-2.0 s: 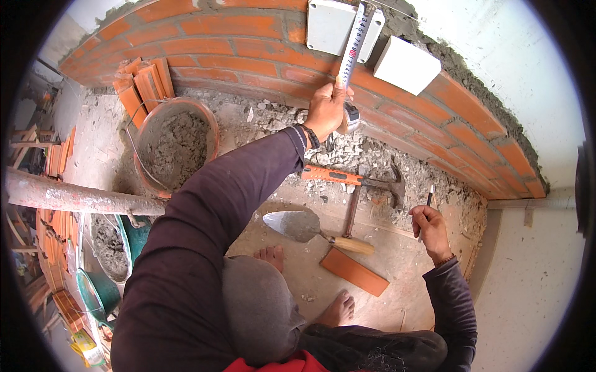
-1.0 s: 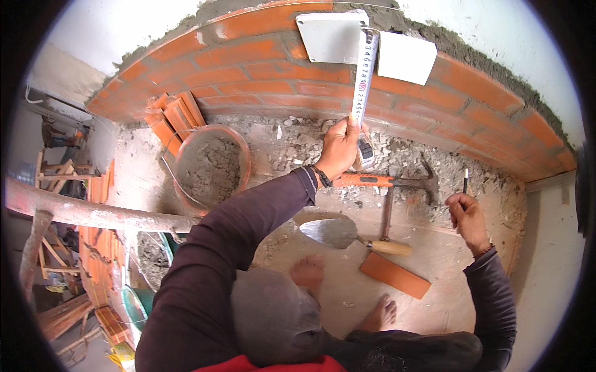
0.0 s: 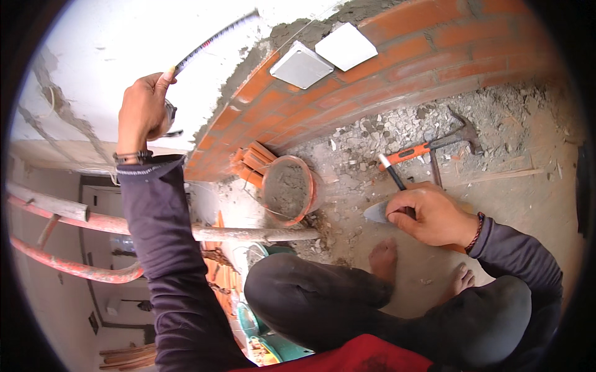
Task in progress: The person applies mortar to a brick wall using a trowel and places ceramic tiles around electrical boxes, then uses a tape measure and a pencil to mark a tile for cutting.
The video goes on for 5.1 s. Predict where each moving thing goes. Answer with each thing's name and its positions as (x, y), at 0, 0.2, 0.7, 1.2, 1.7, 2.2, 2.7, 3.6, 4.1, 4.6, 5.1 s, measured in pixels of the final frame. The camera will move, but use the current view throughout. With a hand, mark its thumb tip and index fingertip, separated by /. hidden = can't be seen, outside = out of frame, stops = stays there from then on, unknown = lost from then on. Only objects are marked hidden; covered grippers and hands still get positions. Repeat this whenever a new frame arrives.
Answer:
tape measure: (166, 116) (140, 87) (151, 53) (137, 73) (153, 78) (154, 76) (156, 73) (154, 73) (152, 81) (222, 162) (362, 225)
black marking pen with white cap: (396, 179) (384, 181) (377, 180) (385, 177) (383, 177) (388, 177) (388, 177) (388, 178) (409, 173) (498, 159) (474, 224)
left hand: (173, 70)/(167, 85) (167, 48)/(154, 58) (188, 21)/(170, 28) (172, 45)/(157, 53) (191, 51)/(173, 61) (190, 48)/(172, 63) (189, 45)/(173, 61) (191, 45)/(170, 59) (188, 48)/(173, 61) (246, 123)/(241, 143) (382, 191)/(381, 213)
right hand: (395, 218)/(395, 216) (382, 228)/(384, 224) (374, 226)/(375, 223) (380, 222)/(380, 221) stops

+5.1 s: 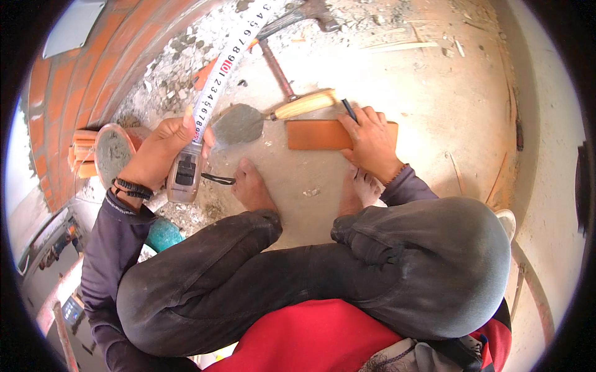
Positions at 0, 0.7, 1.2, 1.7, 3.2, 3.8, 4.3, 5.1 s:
tape measure: (185, 173) (309, 166) (312, 162) (330, 177) (295, 147) (315, 148) (361, 155) (328, 122)
black marking pen with white cap: (350, 112) (440, 128) (438, 126) (408, 117) (376, 140) (425, 130) (414, 125) (446, 108)
rectangular orange ceramic tile: (337, 135) (404, 122) (403, 129) stops
left hand: (190, 116)/(206, 144) (330, 124)/(324, 146) (338, 130)/(327, 149) (371, 139)/(365, 148) (356, 117)/(324, 129) (385, 143)/(357, 101) (419, 145)/(380, 100) (362, 94)/(345, 106)
right hand: (348, 152)/(340, 119) (396, 136)/(419, 126) (429, 128)/(436, 112) (397, 120)/(391, 125) (382, 153)/(392, 157) (416, 130)/(416, 127) (391, 120)/(402, 116) (440, 84)/(439, 87)

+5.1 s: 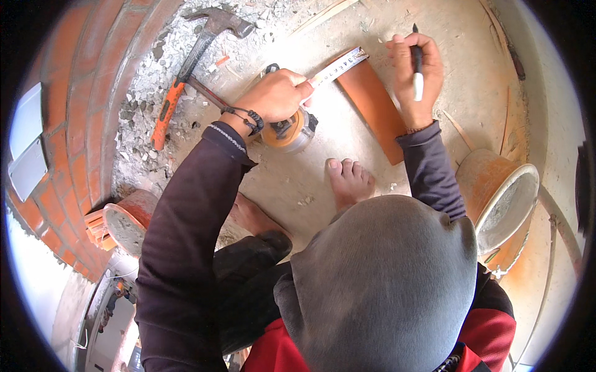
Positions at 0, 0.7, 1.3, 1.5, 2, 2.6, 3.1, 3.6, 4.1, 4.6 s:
tape measure: (289, 130) (286, 135) (285, 135) (285, 136) (285, 135) (285, 137) (300, 152) (322, 145) (132, 113) hidden
black marking pen with white cap: (417, 63) (369, 26) (352, 28) (351, 28) (349, 28) (430, 12) (440, 32) (466, 49) (464, 44) hidden
left hand: (313, 85)/(302, 104) (306, 90)/(293, 107) (305, 91)/(291, 107) (304, 90)/(291, 107) (304, 90)/(291, 107) (303, 92)/(292, 108) (322, 110)/(312, 124) (339, 93)/(330, 120) (70, 91)/(107, 84) unknown
right hand: (398, 37)/(400, 40) (359, 21)/(359, 31) (339, 34)/(352, 43) (337, 35)/(350, 42) (335, 37)/(346, 42) (400, 5)/(394, 11) (412, 29)/(404, 27) (445, 37)/(428, 37) (436, 30)/(415, 37) unknown

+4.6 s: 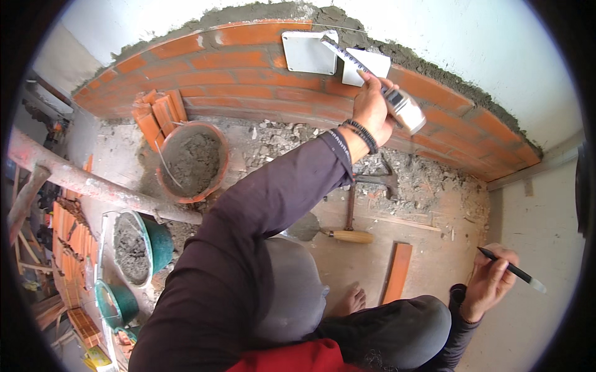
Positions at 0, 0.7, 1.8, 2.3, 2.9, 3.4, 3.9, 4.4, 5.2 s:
tape measure: (404, 111) (429, 72) (430, 66) (431, 67) (428, 66) (428, 66) (428, 64) (428, 65) hidden
black marking pen with white cap: (511, 268) (499, 243) (499, 246) (499, 247) (498, 244) (500, 247) (500, 248) (501, 248) (501, 261)
left hand: (364, 70)/(386, 84) (377, 44)/(402, 51) (378, 42)/(401, 48) (378, 41)/(403, 48) (377, 42)/(400, 48) (376, 41)/(400, 48) (376, 41)/(400, 47) (374, 41)/(400, 47) (380, 44)/(400, 54)
right hand: (505, 261)/(495, 254) (488, 239)/(477, 235) (484, 242)/(476, 242) (486, 243)/(477, 242) (483, 240)/(475, 240) (485, 244)/(477, 242) (486, 244)/(478, 243) (488, 245)/(479, 245) (499, 258)/(490, 256)

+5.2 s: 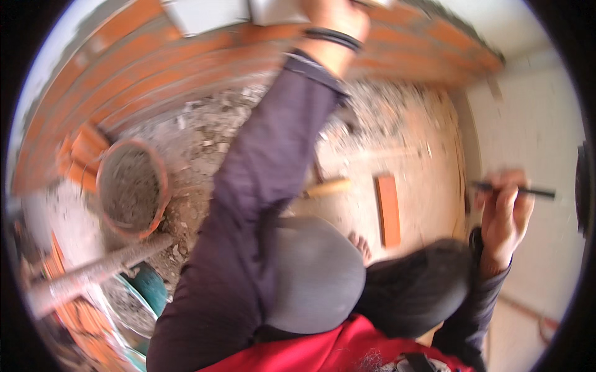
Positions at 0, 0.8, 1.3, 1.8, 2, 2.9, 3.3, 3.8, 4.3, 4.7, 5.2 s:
tape measure: hidden (345, 227) (336, 224) (338, 206) (336, 208) (335, 212) (336, 211) (335, 212) (392, 233) (409, 227) (415, 231)
black marking pen with white cap: (514, 190) (389, 221) (391, 217) (413, 211) (422, 198) (403, 166) (402, 166) (408, 164) (433, 201) (449, 205) (398, 208)
rectangular orange ceramic tile: (388, 210) (391, 204) (388, 195) (389, 201) stops
left hand: outside (361, 188)/(355, 206) (362, 202)/(346, 214) (363, 189)/(347, 197) (360, 189)/(345, 196) (358, 190)/(343, 195) (359, 190)/(344, 194) (357, 190)/(343, 194) (390, 197)/(393, 212) (396, 196)/(403, 208) (396, 199)/(404, 213)
right hand: (512, 188)/(498, 183) (377, 222)/(393, 210) (380, 216)/(397, 205) (411, 195)/(410, 194) (420, 181)/(415, 178) (393, 168)/(395, 173) (393, 169)/(395, 173) (401, 161)/(401, 166) (429, 184)/(421, 182) (445, 188)/(437, 187) (391, 196)/(395, 190)

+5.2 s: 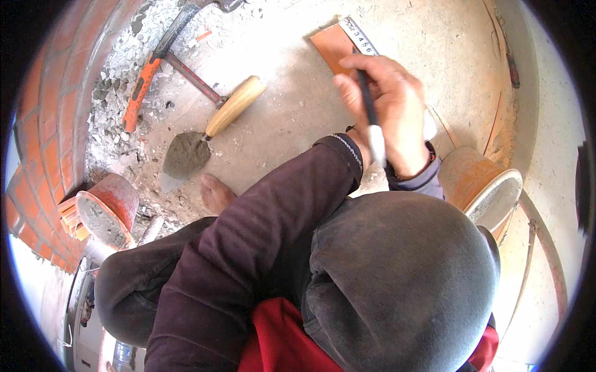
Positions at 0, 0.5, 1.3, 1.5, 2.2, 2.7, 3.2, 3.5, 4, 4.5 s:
tape measure: (428, 126) (425, 125) (425, 124) (425, 125) (426, 124) (409, 127) (284, 104) (172, 186) (151, 225) (151, 225)
black marking pen with white cap: (367, 102) (354, 91) (353, 86) (353, 86) (354, 86) (465, 113) (374, 92) (373, 87) (375, 89) (371, 92)
left hand: (382, 72)/(404, 91) (382, 81)/(402, 102) (386, 82)/(403, 103) (387, 83)/(403, 103) (388, 82)/(402, 101) (380, 73)/(396, 89) (259, 40)/(278, 57) (139, 98)/(165, 132) (95, 135)/(133, 171) (98, 130)/(136, 168)
right hand: (344, 82)/(350, 67) (344, 87)/(344, 69) (349, 76)/(346, 60) (349, 76)/(346, 59) (348, 76)/(344, 60) (453, 70)/(435, 63) (356, 64)/(362, 63) (358, 58)/(365, 59) (358, 59)/(363, 60) (351, 61)/(359, 63)

